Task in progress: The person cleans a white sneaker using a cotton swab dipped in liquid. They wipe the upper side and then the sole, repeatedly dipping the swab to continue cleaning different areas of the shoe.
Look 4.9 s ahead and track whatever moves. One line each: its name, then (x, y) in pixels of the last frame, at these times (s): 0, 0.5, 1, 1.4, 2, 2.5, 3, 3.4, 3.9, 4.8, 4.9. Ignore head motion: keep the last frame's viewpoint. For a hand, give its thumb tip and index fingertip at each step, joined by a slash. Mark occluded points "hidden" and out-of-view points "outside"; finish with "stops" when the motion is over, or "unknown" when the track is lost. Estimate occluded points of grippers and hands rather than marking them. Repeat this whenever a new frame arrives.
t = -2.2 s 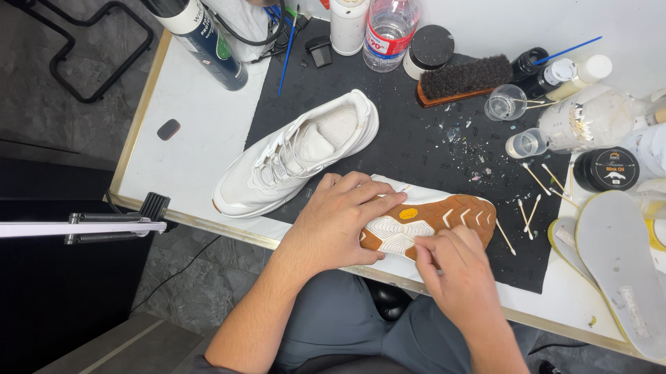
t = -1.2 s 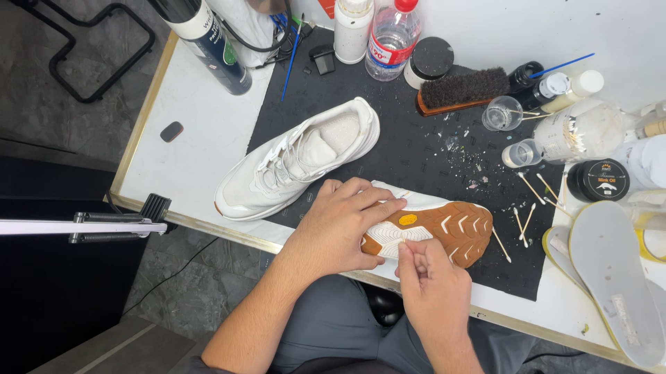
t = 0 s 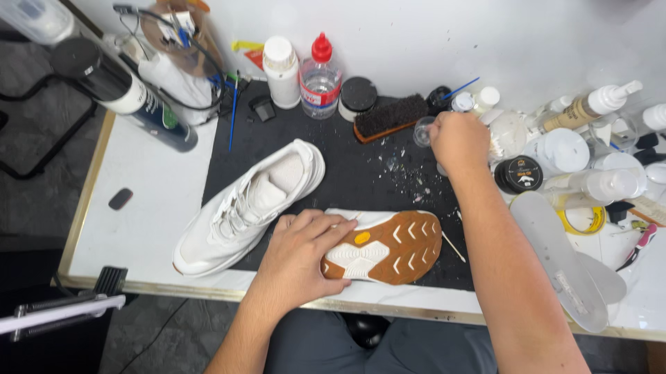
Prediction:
wooden cotton swab: hidden (402, 182) (369, 271) (363, 265) (365, 265) (362, 269) (364, 262) (372, 258) (445, 154) (364, 251) (363, 252)
right hand: (432, 129)/(438, 131) (409, 188)/(417, 193) (365, 276)/(368, 271) (362, 275)/(365, 272) (363, 276)/(369, 279) (359, 276)/(368, 283) (362, 272)/(368, 278) (371, 269)/(375, 268) (446, 159)/(452, 158) (372, 254)/(369, 250) (373, 254)/(370, 250)

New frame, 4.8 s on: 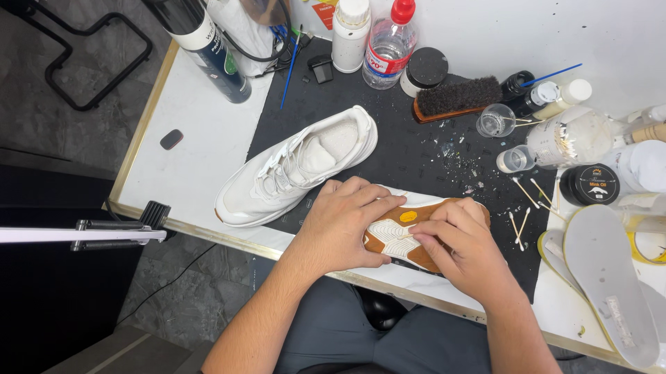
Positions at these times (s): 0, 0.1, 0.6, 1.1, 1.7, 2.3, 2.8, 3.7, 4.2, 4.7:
wooden cotton swab: (410, 233) (409, 234) (400, 239) (410, 233) (404, 240) (395, 241) (394, 241) (394, 239) stops
left hand: (383, 265)/(404, 202) (383, 266)/(402, 202) (382, 267)/(401, 202) (382, 267)/(401, 202) (381, 266)/(402, 202) (381, 266)/(400, 202) (382, 266)/(401, 203) (366, 259)/(404, 200) stops
right hand: (419, 237)/(416, 233) (419, 238)/(416, 234) (410, 243)/(408, 235) (410, 241)/(409, 233) (409, 244)/(411, 236) (403, 246)/(403, 238) stops

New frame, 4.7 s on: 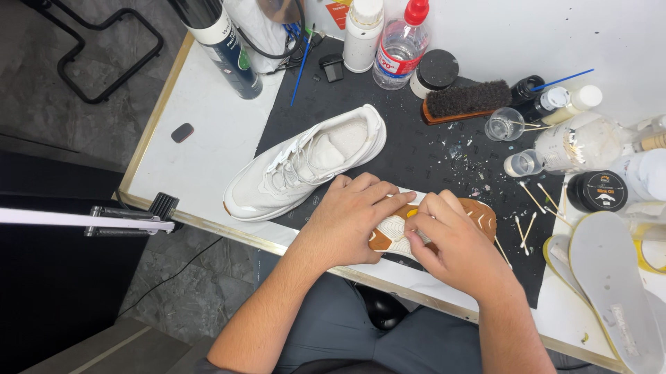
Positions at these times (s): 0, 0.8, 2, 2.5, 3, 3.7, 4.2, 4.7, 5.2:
white sneaker with brown tread and yellow logo: (409, 220) (407, 221) (411, 225) (410, 225) (413, 226) (412, 225) (406, 226) (407, 235) (406, 239)
wooden cotton swab: (405, 231) (399, 236) (396, 246) (387, 241) (394, 247) (384, 241) (422, 235) (505, 114) (513, 164)
left hand: (371, 254)/(413, 198) (371, 254)/(411, 197) (371, 260)/(409, 199) (375, 259)/(411, 198) (371, 262)/(409, 199) (374, 261)/(411, 199) (371, 257)/(393, 200) (374, 269)/(392, 210) (373, 278)/(392, 211)
right hand: (408, 242)/(410, 236) (405, 243)/(407, 239) (398, 253)/(401, 249) (393, 252)/(396, 250) (396, 253)/(398, 250) (392, 252)/(395, 248) (428, 237)/(428, 229) (506, 118)/(512, 121) (521, 178)/(522, 173)

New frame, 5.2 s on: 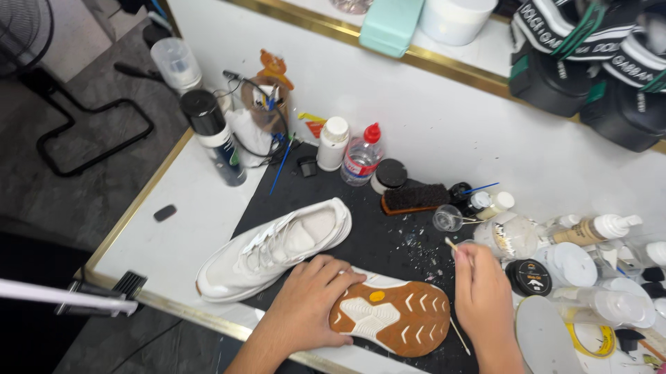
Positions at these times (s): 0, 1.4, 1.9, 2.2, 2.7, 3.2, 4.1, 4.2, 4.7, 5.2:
wooden cotton swab: (454, 246) (375, 305) (392, 301) (450, 307) hidden hidden hidden hidden hidden hidden
wooden cotton swab: hidden hidden hidden hidden hidden hidden (503, 233) (493, 229) (474, 212) (459, 212)
left hand: (344, 345)/(362, 280) (349, 347)/(359, 277) (349, 336)/(360, 271) (351, 336)/(363, 269) (354, 337)/(366, 263) (356, 337)/(366, 268) stops
right hand: (460, 257)/(461, 254) (379, 311)/(382, 305) (396, 307)/(397, 304) (450, 314)/(451, 309) (503, 281)/(512, 275) (499, 231)/(494, 225) (503, 239)/(506, 230) (494, 233)/(498, 226) (473, 211)/(485, 202) (453, 214)/(462, 214)

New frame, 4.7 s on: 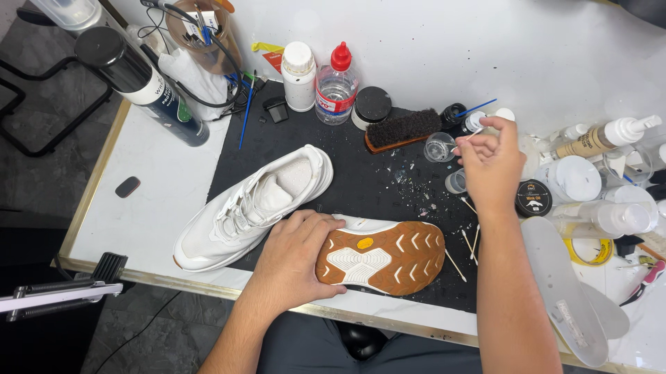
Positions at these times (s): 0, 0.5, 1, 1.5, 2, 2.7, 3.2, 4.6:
wooden cotton swab: (466, 140) (450, 142) (426, 231) (383, 262) (376, 258) (374, 257) (379, 258) (382, 264)
right hand: (465, 140)/(479, 127) (443, 146)/(454, 144) (435, 236)/(442, 233) (391, 267)/(396, 268) (384, 264)/(390, 266) (379, 262)/(383, 266) (380, 264)/(389, 268) (388, 267)/(392, 271)

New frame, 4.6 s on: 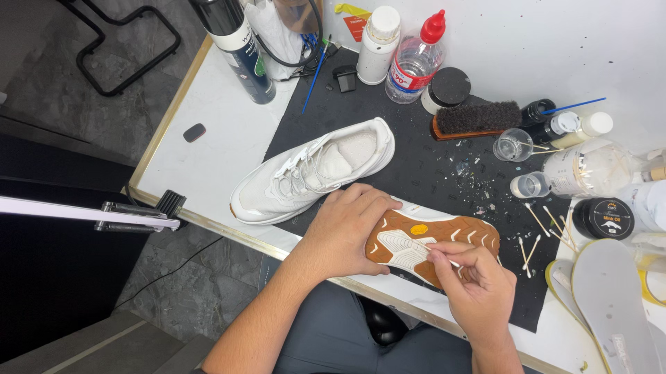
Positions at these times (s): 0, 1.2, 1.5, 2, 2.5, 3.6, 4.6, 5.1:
wooden cotton swab: (435, 252) (417, 230) (415, 231) (429, 231) (518, 143) (407, 232) (410, 234) (424, 230)
right hand: (441, 256)/(445, 261) (419, 230)/(433, 232) (417, 230)/(431, 234) (428, 229)/(442, 234) (518, 144)/(532, 148) (412, 233)/(422, 234) (415, 234)/(423, 234) (422, 229)/(431, 231)

